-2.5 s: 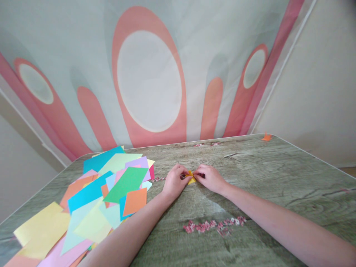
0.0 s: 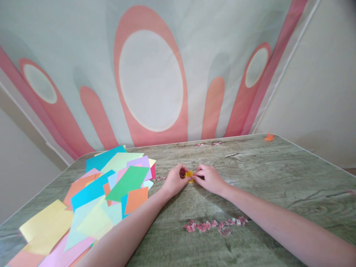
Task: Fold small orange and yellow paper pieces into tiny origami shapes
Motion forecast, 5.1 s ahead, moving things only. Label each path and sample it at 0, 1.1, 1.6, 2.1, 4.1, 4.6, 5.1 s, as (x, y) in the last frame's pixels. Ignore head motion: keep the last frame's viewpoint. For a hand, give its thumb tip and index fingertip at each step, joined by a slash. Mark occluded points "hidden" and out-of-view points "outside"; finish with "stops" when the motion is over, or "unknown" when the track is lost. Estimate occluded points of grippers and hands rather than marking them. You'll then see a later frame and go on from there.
left hand: (190, 178)/(189, 173) (192, 177)/(194, 176) (190, 180)/(194, 179) (192, 183)/(195, 182) unknown
right hand: (193, 178)/(193, 178) (194, 177)/(195, 179) (195, 177)/(197, 179) (201, 179)/(193, 180) (199, 183)/(196, 182) (200, 185)/(196, 183) (196, 184)/(195, 185)

